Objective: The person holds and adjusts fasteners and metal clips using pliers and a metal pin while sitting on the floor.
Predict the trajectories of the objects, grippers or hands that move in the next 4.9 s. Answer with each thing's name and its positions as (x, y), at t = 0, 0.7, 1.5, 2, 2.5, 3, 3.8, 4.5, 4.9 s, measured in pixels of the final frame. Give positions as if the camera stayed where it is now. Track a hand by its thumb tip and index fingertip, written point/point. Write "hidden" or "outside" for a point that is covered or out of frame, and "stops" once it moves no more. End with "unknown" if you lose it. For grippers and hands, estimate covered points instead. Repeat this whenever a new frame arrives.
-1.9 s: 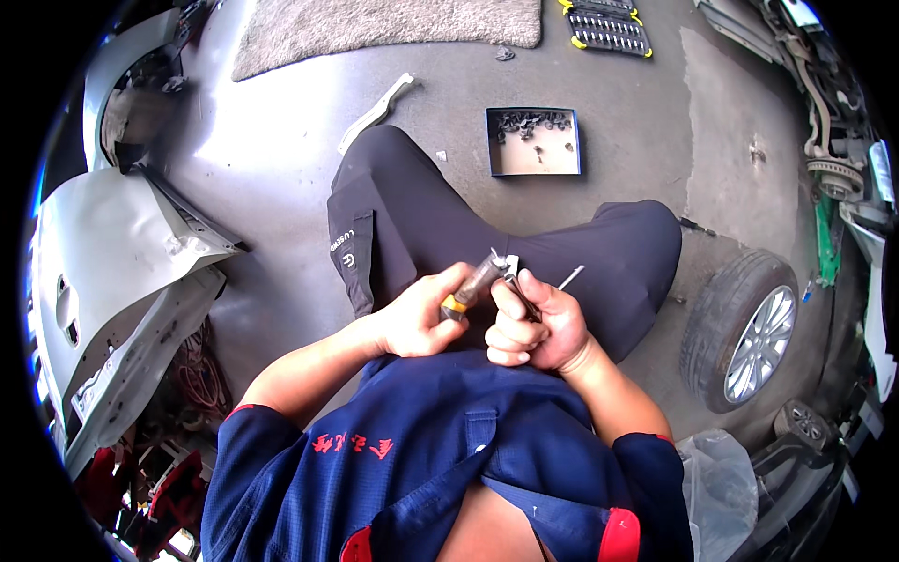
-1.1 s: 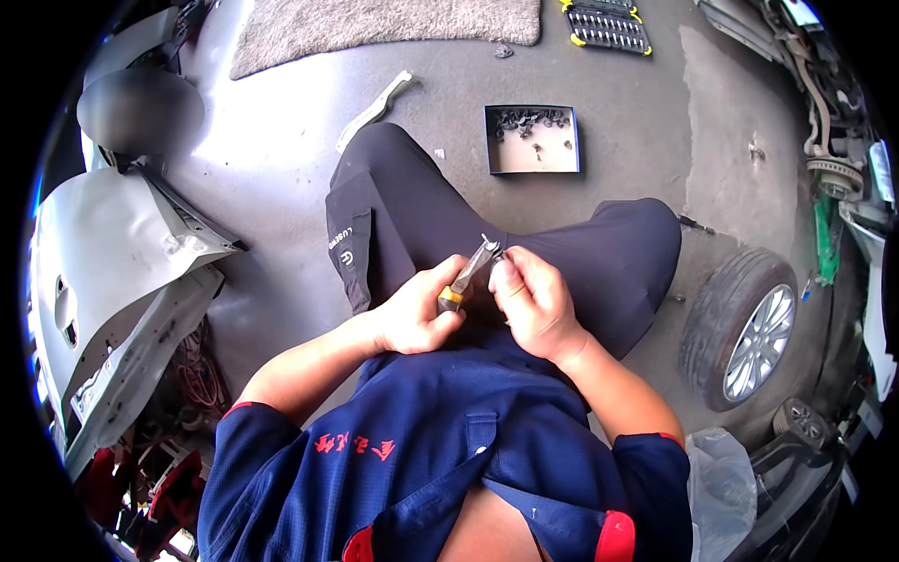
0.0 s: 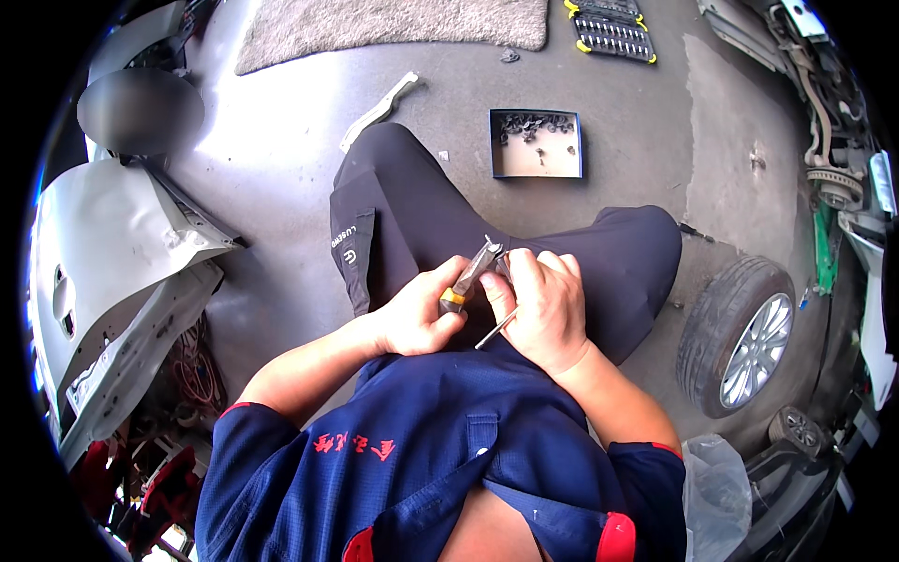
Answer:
metal T-handle socket wrench: (513, 311) (540, 297) (537, 302) (548, 305) (559, 307) (542, 265) (535, 318) (545, 305) (526, 310)
small bolt with metal clip: (496, 247) (501, 273) (500, 250) (503, 264) (505, 264) (490, 231) (505, 251) (504, 259) (506, 241)
right hand: (490, 272)/(512, 270) (527, 271)/(536, 318) (532, 255)/(512, 297) (529, 264)/(519, 309) (509, 287)/(510, 299) (525, 257)/(516, 269) (511, 274)/(522, 276) (528, 264)/(516, 302) (526, 274)/(533, 261)

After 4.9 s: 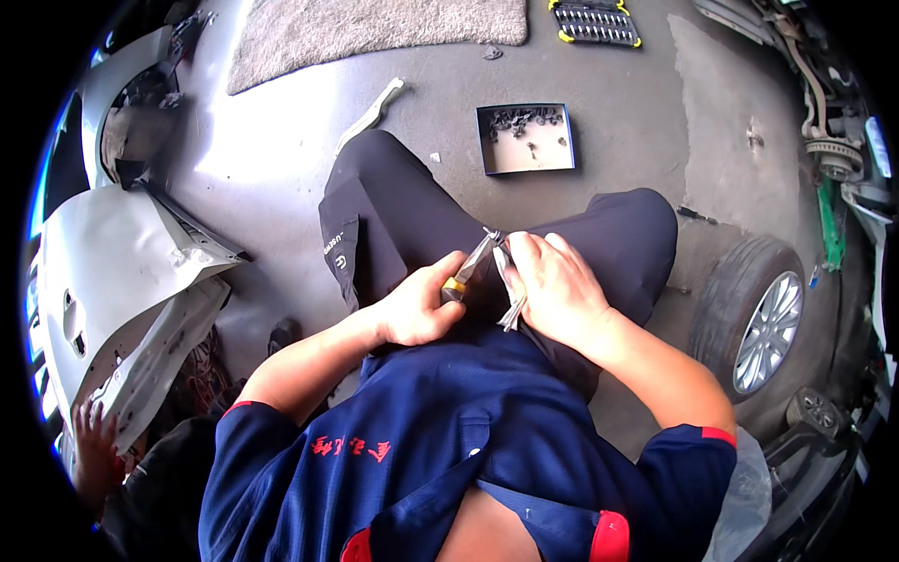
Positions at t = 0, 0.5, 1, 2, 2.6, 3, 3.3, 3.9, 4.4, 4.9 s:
metal T-handle socket wrench: (520, 303) (540, 275) (536, 275) (510, 235) (539, 258) (543, 267) (536, 274) (533, 259) (543, 267) (534, 279)
small bolt with metal clip: (496, 236) (491, 241) (493, 244) (481, 216) (493, 230) (496, 237) (492, 235) (493, 235) (493, 234) (499, 227)
right hand: (518, 267)/(523, 254) (542, 275)/(529, 225) (547, 270)/(510, 261) (520, 251)/(523, 220) (553, 254)/(530, 232) (561, 256)/(524, 253) (535, 270)/(526, 254) (539, 267)/(530, 246) (555, 248)/(523, 248) (538, 266)/(523, 227)

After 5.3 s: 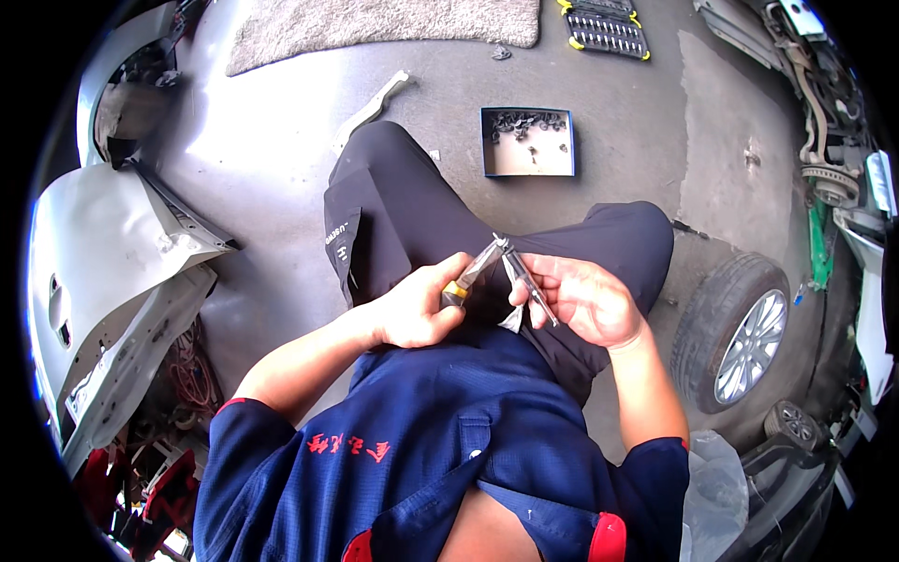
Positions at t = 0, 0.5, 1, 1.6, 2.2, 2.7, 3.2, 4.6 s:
yellow and grey handled pliers: (462, 284) (474, 298) (466, 293) (458, 270) (582, 263) (635, 253) (635, 224) (476, 96)
metal T-handle socket wrench: (532, 287) (536, 309) (533, 299) (522, 268) (594, 295) (584, 257) (611, 236) (524, 145)
small bolt with metal clip: (501, 242) (524, 265) (514, 260) (501, 222) (565, 237) (584, 214) (614, 211) (497, 116)
left hand: (457, 312)/(477, 285) (466, 318)/(482, 290) (462, 315)/(475, 288) (458, 298)/(477, 273) (490, 311)/(500, 284) (523, 298)/(516, 278) (506, 261)/(527, 218) (444, 175)/(469, 151)
right hand: (555, 278)/(515, 260) (534, 298)/(532, 301) (529, 290)/(528, 293) (517, 256)/(513, 235) (569, 251)/(549, 255) (569, 233)/(562, 219) (611, 224)/(581, 234) (516, 128)/(496, 145)

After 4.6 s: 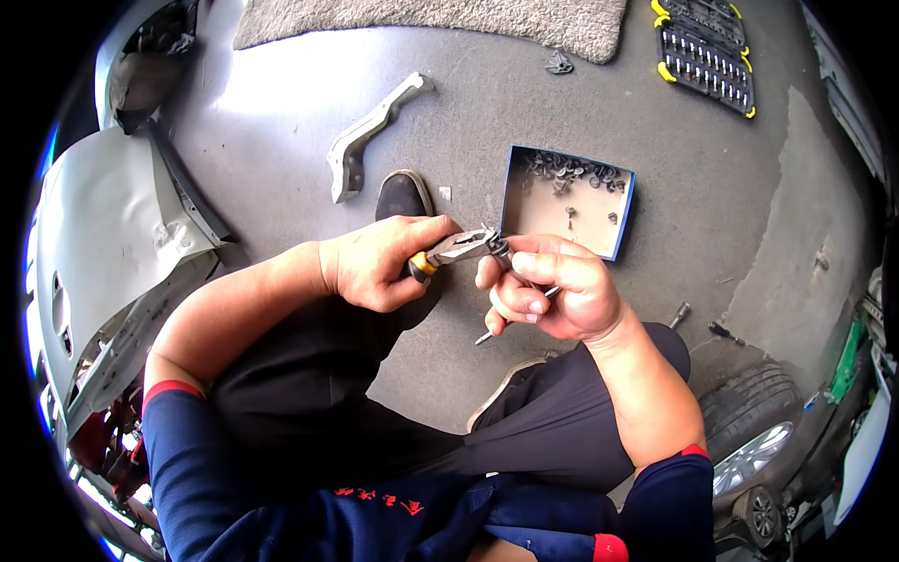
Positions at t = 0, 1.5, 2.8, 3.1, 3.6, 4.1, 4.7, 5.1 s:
yellow and grey handled pliers: (430, 260) (432, 277) (455, 184) stops
metal T-handle socket wrench: (530, 291) (544, 327) (549, 297) (525, 260) (549, 287) (539, 295) (535, 312) (534, 326)
small bolt with metal clip: (494, 242) (493, 206) (466, 139) (499, 266) (500, 254) (484, 258) (492, 300) (499, 330)
left hand: (418, 281)/(462, 248) (420, 293)/(460, 269) (467, 148)/(461, 136) (467, 262)/(478, 236) (479, 251)/(481, 234) (465, 259)/(463, 242) (471, 286)/(482, 277) (451, 295)/(460, 284)
right hand: (527, 254)/(486, 280) (547, 291)/(507, 323) (517, 258)/(510, 266) (494, 259)/(488, 256) (556, 268)/(522, 215) (523, 248)/(501, 258) (522, 265)/(495, 290) (506, 281)/(504, 307)

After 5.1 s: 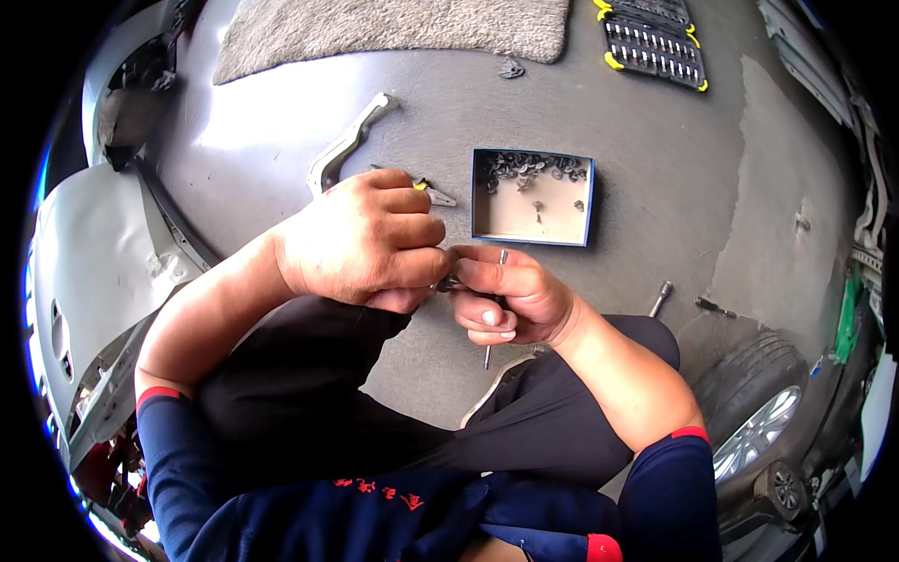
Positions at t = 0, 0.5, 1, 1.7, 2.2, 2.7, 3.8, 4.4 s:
metal T-handle socket wrench: (496, 298) (503, 297) (505, 301) (505, 288) (497, 289) (503, 287) (505, 359) (515, 354)
small bolt with metal clip: (444, 284) (460, 278) (470, 292) (468, 264) (464, 258) (469, 258) (483, 344) (493, 329)
left hand: (415, 277)/(419, 263) (432, 292)/(437, 267) (425, 300)/(427, 281) (435, 267)/(413, 265) (430, 261)/(416, 247) (423, 257)/(441, 238) (433, 313)/(419, 320) (433, 335)/(426, 328)
right hand: (464, 258)/(465, 283) (471, 257)/(480, 280) (462, 267)/(468, 288) (463, 269)/(464, 275) (453, 271)/(448, 279) (472, 249)/(460, 273) (454, 338)/(451, 378) (461, 340)/(459, 376)

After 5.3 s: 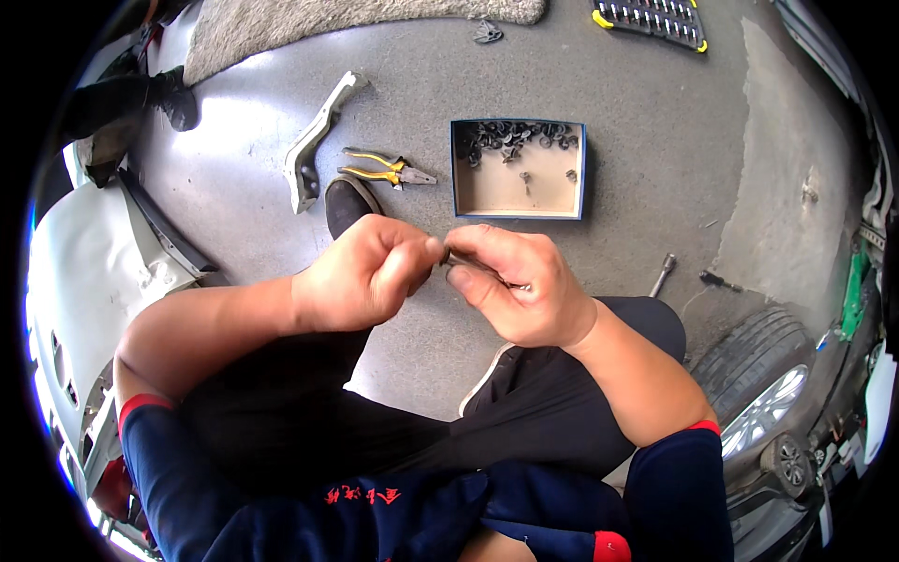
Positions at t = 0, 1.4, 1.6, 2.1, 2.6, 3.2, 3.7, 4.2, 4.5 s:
yellow and grey handled pliers: (395, 171) (395, 171) (395, 171) (395, 171) (393, 173) (380, 184) (341, 266) (369, 373) (344, 403)
metal T-handle socket wrench: (494, 275) (498, 280) (494, 293) (486, 296) (511, 253) (512, 244) (536, 297) (590, 432) (588, 448)
small bolt with metal clip: (444, 254) (431, 258) (431, 270) (429, 281) (449, 209) (461, 195) (452, 162) (528, 223) (521, 267)
left hand: (435, 248)/(401, 288) (409, 267)/(407, 244) (413, 280)/(402, 260) (418, 283)/(390, 278) (389, 157)/(388, 147) (367, 194)/(366, 187) (332, 343)/(329, 336) (349, 444)/(383, 387) (332, 457)/(383, 388)
right hand: (450, 278)/(449, 247) (448, 254)/(446, 269) (448, 258)/(450, 276) (441, 267)/(447, 280) (476, 211)/(469, 224) (482, 198)/(482, 210) (490, 215)/(497, 172) (560, 320)/(614, 317) (555, 343)/(615, 303)

